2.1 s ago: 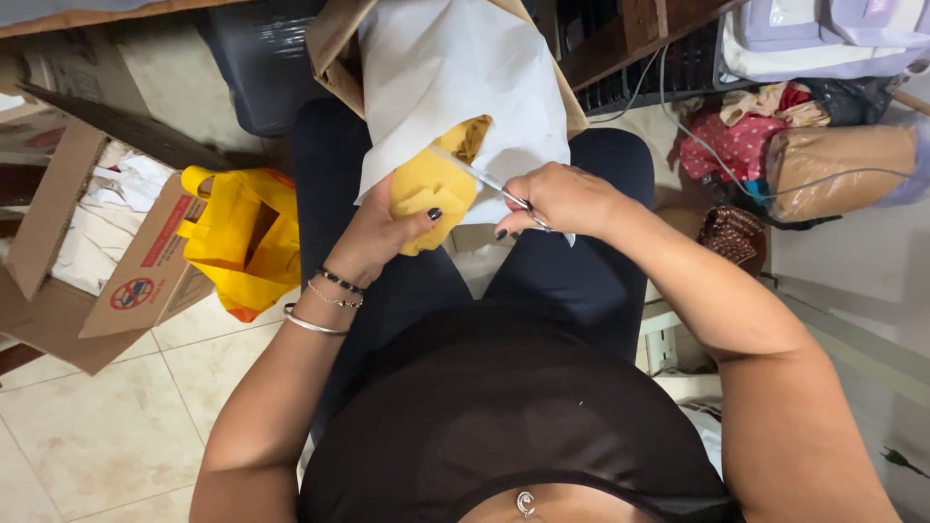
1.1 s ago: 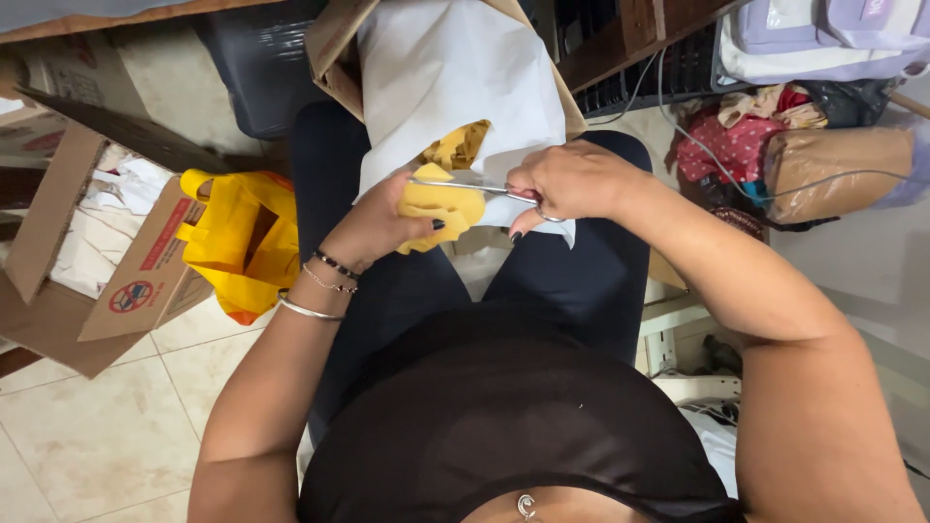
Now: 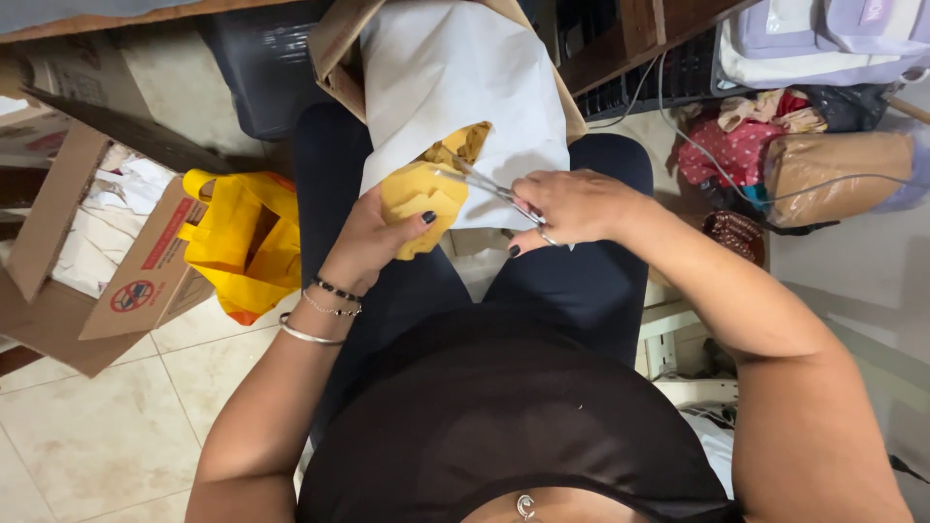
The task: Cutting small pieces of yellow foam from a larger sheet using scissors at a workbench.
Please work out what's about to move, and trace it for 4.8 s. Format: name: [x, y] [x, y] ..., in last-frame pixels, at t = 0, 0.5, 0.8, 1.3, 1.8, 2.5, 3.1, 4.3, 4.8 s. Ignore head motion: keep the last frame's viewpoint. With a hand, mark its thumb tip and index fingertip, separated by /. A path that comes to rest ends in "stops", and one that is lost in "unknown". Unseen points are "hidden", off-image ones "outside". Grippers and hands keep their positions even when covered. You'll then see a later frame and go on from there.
metal scissors: [501, 193] [505, 183] [486, 195] [479, 201] [492, 200] [498, 203] [491, 205] [502, 192] [497, 185]
left hand: [449, 219]/[430, 187] [448, 202]/[428, 177] [451, 196]/[431, 178] [458, 186]/[432, 165] [448, 199]/[428, 172] [456, 223]/[444, 183] [459, 224]/[449, 187] [446, 223]/[426, 194] [452, 214]/[432, 183]
right hand: [511, 252]/[535, 212] [509, 233]/[532, 212] [488, 243]/[517, 225] [479, 253]/[502, 232] [494, 252]/[515, 228] [510, 265]/[533, 219] [516, 272]/[528, 215] [517, 257]/[537, 216] [501, 239]/[524, 207]

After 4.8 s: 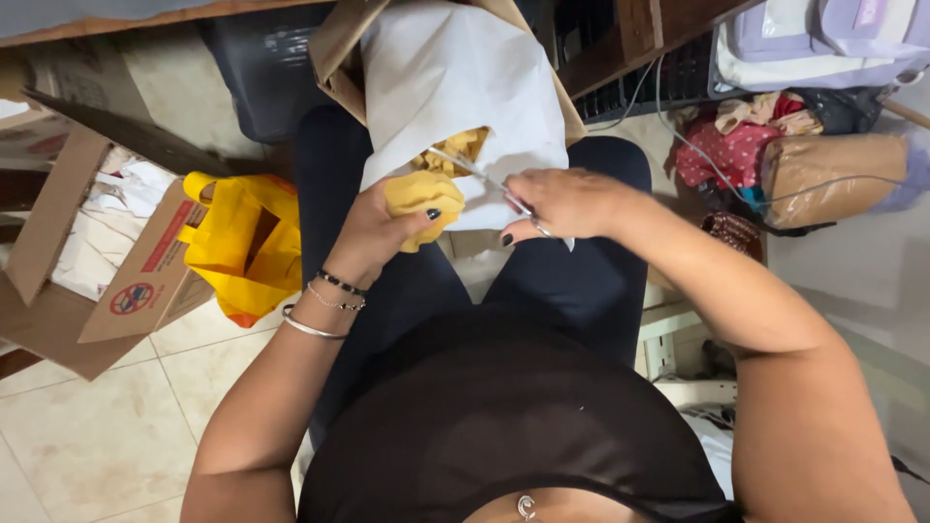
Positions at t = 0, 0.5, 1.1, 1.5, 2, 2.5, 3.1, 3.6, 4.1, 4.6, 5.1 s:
metal scissors: [497, 187] [482, 189] [476, 197] [484, 198] [491, 188] [478, 203] [473, 199] [471, 198] [483, 209] [495, 203] [492, 188]
folded yellow foam sheet: [423, 202] [427, 198] [419, 193] [414, 192] [410, 189] [415, 191] [428, 198] [432, 201] [441, 208] stops
left hand: [453, 215]/[433, 185] [453, 203]/[435, 178] [451, 196]/[431, 171] [437, 189]/[420, 172] [435, 182]/[414, 172] [439, 182]/[424, 163] [453, 202]/[436, 174] [458, 203]/[438, 179] [459, 215]/[448, 182] [455, 229]/[451, 194] [450, 226]/[438, 189]
right hand: [502, 240]/[524, 209] [495, 235]/[520, 207] [485, 250]/[513, 227] [494, 263]/[514, 215] [495, 248]/[520, 219] [475, 252]/[501, 246] [484, 252]/[511, 234] [482, 249]/[512, 216] [494, 271]/[515, 224] [514, 266]/[527, 214] [509, 246]/[533, 209]

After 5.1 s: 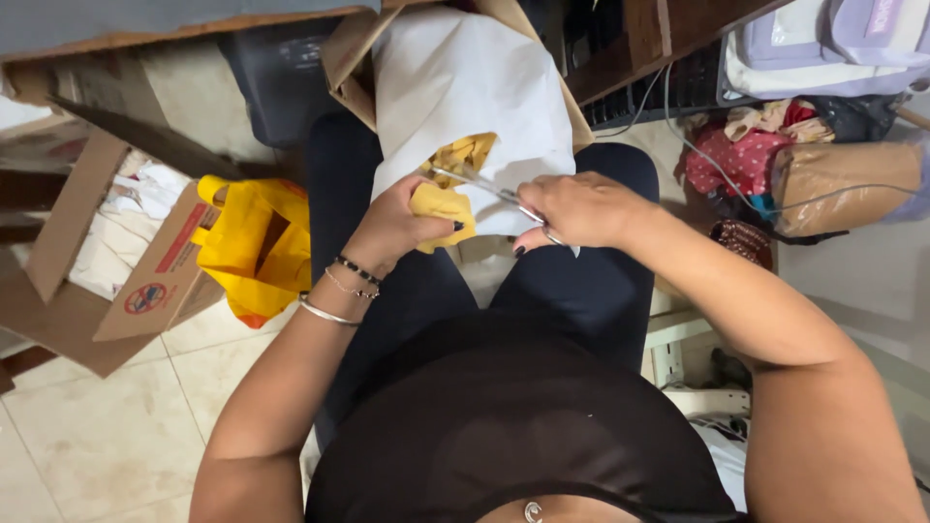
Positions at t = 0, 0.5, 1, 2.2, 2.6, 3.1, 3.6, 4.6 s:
metal scissors: [500, 193] [493, 207] [502, 205] [480, 212] [478, 211] [482, 200] [466, 212] [475, 205]
folded yellow foam sheet: [443, 212] [453, 224] [442, 215] [416, 189] [430, 187] [423, 183] [423, 185] [427, 190]
left hand: [458, 231]/[446, 194] [463, 241]/[449, 187] [460, 223]/[441, 191] [441, 184]/[424, 174] [460, 179]/[442, 169] [438, 172]/[426, 170] [442, 168]/[430, 168] [442, 194]/[426, 177]
right hand: [515, 251]/[540, 215] [513, 254]/[537, 217] [506, 275]/[527, 240] [479, 261]/[502, 254] [461, 263]/[484, 236] [470, 246]/[491, 238] [457, 258]/[479, 245] [465, 248]/[495, 238]

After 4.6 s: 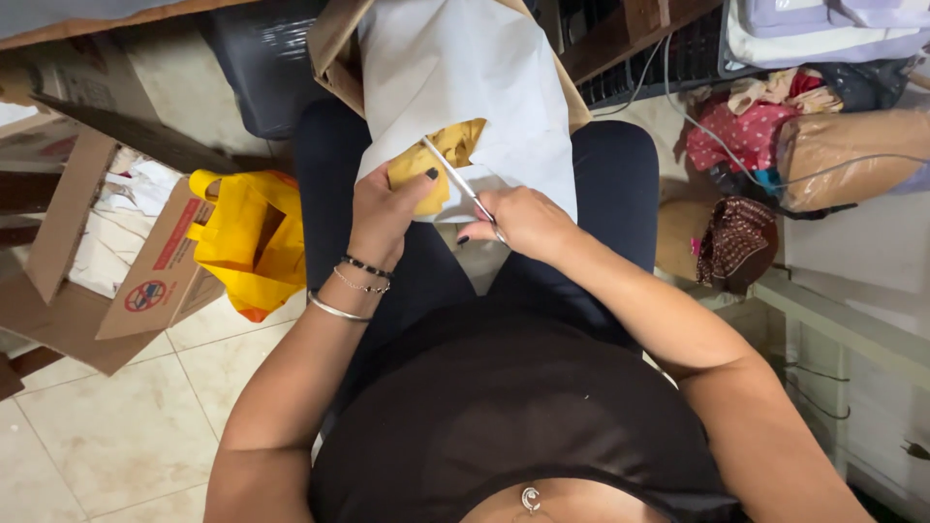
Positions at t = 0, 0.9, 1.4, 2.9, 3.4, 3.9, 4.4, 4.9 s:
left hand: [434, 181]/[418, 165] [443, 185]/[423, 154] [444, 194]/[430, 166] [445, 174]/[434, 166] [437, 160]/[427, 160] [441, 162]/[425, 152] [430, 167]/[413, 160] [439, 167]/[420, 158]

